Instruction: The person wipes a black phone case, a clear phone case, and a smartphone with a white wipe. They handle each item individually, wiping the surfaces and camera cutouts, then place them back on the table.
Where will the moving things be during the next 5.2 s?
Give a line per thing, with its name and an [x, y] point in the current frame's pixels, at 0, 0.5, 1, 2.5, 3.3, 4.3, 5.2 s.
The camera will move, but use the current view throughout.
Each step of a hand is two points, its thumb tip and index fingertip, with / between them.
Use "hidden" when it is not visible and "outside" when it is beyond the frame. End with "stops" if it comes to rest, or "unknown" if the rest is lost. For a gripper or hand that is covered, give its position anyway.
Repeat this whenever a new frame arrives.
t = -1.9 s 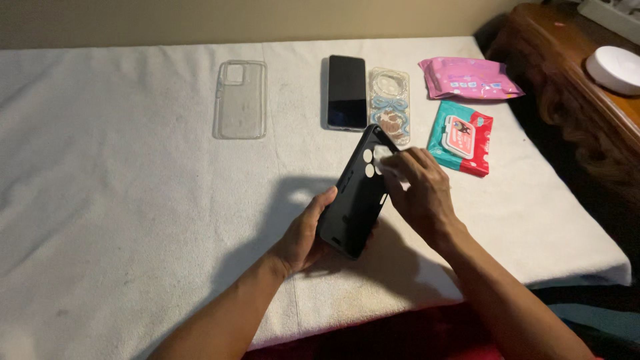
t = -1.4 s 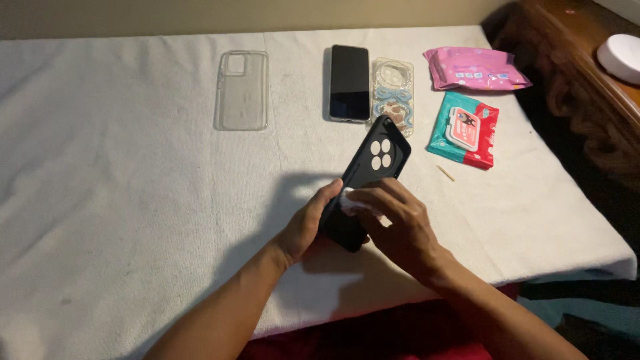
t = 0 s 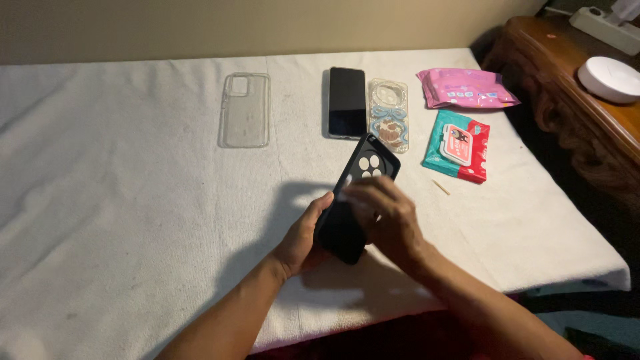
white wipe: [346, 191] [374, 150] [345, 234] [336, 202] [364, 159] [379, 171] [369, 177]
right hand: [357, 197]/[346, 189] [379, 162]/[376, 150] [354, 254]/[344, 242] [343, 210]/[336, 202] [366, 161]/[368, 154] [385, 174]/[387, 170] [375, 176]/[372, 170]

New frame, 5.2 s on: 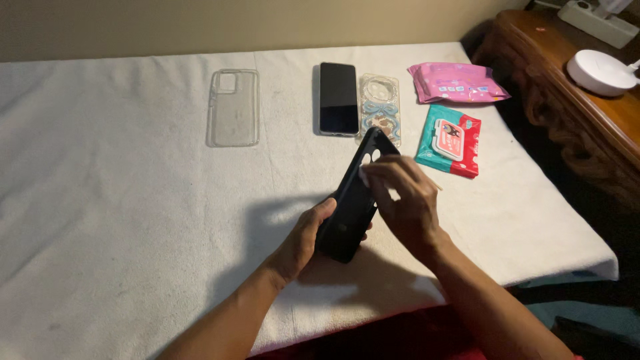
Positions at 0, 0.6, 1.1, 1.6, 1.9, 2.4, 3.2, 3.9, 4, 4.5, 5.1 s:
black phone case: [356, 196] [352, 199] [354, 199] [356, 193] [353, 192] [354, 194] [354, 194] [350, 197] [350, 196] [345, 189] [353, 181]
white wipe: [365, 175] [366, 173] [357, 191] [338, 224] [341, 200] [334, 209] [355, 189] [373, 163] [369, 173] [353, 204] [334, 244]
left hand: [329, 199]/[365, 208] [330, 202]/[362, 210] [329, 199]/[362, 213] [326, 197]/[350, 209] [324, 195]/[352, 213] [322, 195]/[351, 209] [321, 197]/[354, 213] [323, 198]/[359, 210] [323, 199]/[357, 209] [318, 196]/[350, 208] [331, 199]/[345, 180]
right hand: [371, 174]/[368, 168] [370, 175]/[368, 168] [362, 207]/[358, 197] [342, 242]/[334, 238] [349, 223]/[338, 208] [342, 230]/[334, 223] [362, 209]/[352, 199] [374, 169]/[374, 162] [374, 188]/[369, 182] [360, 210]/[355, 203] [339, 251]/[328, 244]

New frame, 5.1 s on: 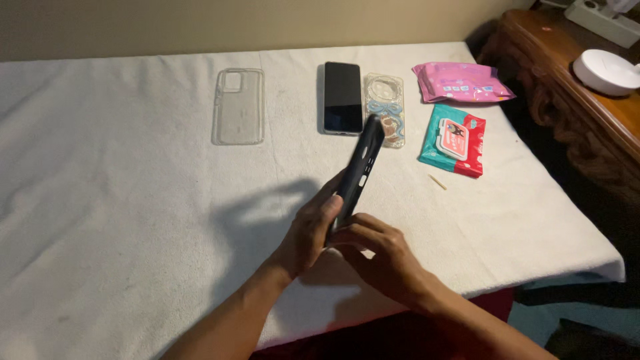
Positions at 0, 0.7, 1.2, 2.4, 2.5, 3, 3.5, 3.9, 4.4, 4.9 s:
black phone case: [357, 178] [357, 202] [362, 202] [366, 200] [366, 200] [361, 202] stops
white wipe: [337, 241] [380, 208] [370, 182] [409, 204] [410, 185] [402, 185] [412, 195] [418, 193] [354, 190] [367, 180]
left hand: [334, 195]/[349, 178] [384, 249]/[394, 202] [369, 194]/[374, 189] [408, 197]/[415, 190] [408, 188]/[412, 184] [400, 184]/[406, 185] [404, 192]/[408, 192] [403, 201]/[408, 202] [345, 195]/[350, 190] [356, 180]/[361, 179]
right hand: [341, 248]/[331, 241] [397, 224]/[390, 204] [411, 226]/[403, 198] [456, 209]/[435, 177] [451, 210]/[437, 173] [424, 226]/[443, 175] [421, 221]/[443, 174] [423, 224]/[443, 175] [423, 230]/[416, 193] [421, 229]/[418, 194]

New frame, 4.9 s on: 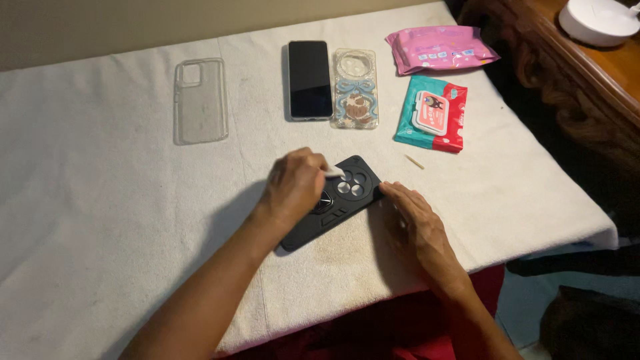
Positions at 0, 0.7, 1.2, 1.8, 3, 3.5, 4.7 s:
black phone case: [324, 202] [319, 203] [315, 205] [317, 204] [318, 207] [316, 211] [249, 84]
white wipe: [333, 172] [295, 210] [310, 218] [334, 178] [314, 183] [307, 221] [273, 98]
left hand: [321, 173]/[327, 172] [282, 223]/[289, 212] [299, 235]/[311, 223] [316, 175]/[324, 173] [310, 191]/[310, 184] [319, 237]/[300, 202] [283, 96]/[252, 89]
right hand: [390, 221]/[383, 185] [390, 217]/[381, 185] [394, 214]/[380, 186] [390, 219]/[380, 184] [392, 220]/[379, 188] [393, 221]/[381, 188] [314, 220]/[300, 190]

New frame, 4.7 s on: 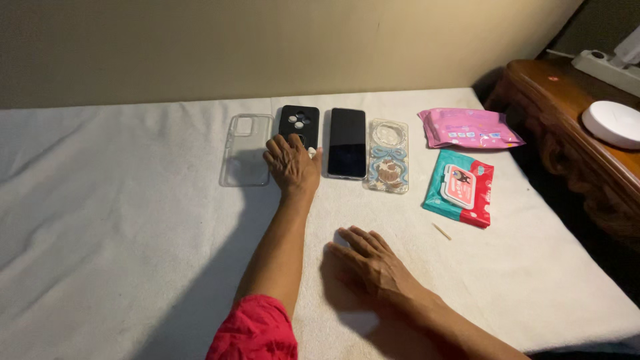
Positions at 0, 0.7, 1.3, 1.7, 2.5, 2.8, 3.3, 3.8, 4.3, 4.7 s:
white wipe: [312, 153] [337, 156] [360, 159] [341, 201] [321, 243] [369, 254] [380, 246] [385, 241] [386, 235] [394, 246]
smartphone: [347, 143] [351, 141] [351, 146] [350, 184] [349, 257] [347, 251] stops
left hand: [321, 152]/[295, 143] [375, 167]/[336, 136] [369, 176]/[336, 142] [349, 228]/[323, 180] [316, 236]/[327, 223] [362, 250]/[361, 242] [381, 246]/[378, 242] [386, 238]/[381, 235] [385, 231]/[389, 233] [395, 243]/[394, 241]
right hand: [342, 274]/[332, 242] [348, 277]/[337, 243] [368, 237]/[372, 207] [375, 236]/[383, 207] [395, 295]/[407, 249] [395, 292]/[407, 249] stops

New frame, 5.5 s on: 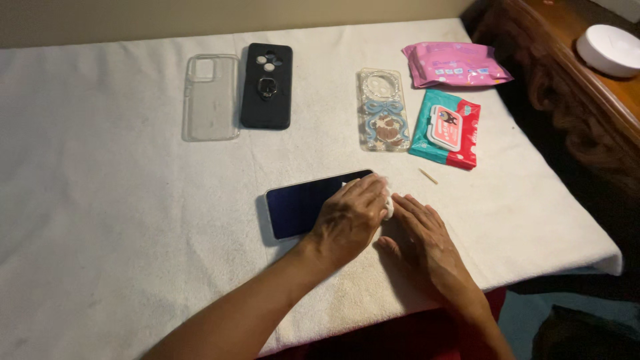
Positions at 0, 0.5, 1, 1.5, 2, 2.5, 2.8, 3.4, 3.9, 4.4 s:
white wipe: [384, 200] [363, 187] [333, 186] [372, 195] [298, 207] [310, 208] [324, 204] [333, 197] [369, 181] [362, 191]
left hand: [378, 203]/[379, 193] [354, 197]/[354, 184] [360, 226]/[333, 181] [401, 260]/[376, 191] [341, 277]/[299, 209] [343, 275]/[307, 209] [366, 276]/[327, 206] [364, 268]/[334, 196] [392, 254]/[370, 174] [387, 269]/[360, 188]
right hand: [383, 241]/[392, 202] [382, 242]/[391, 200] [384, 243]/[395, 201] [402, 237]/[392, 203] [388, 241]/[392, 201] [395, 237]/[392, 201] [390, 238]/[392, 199] [408, 227]/[390, 199] [408, 233]/[390, 200] [413, 227]/[392, 199]

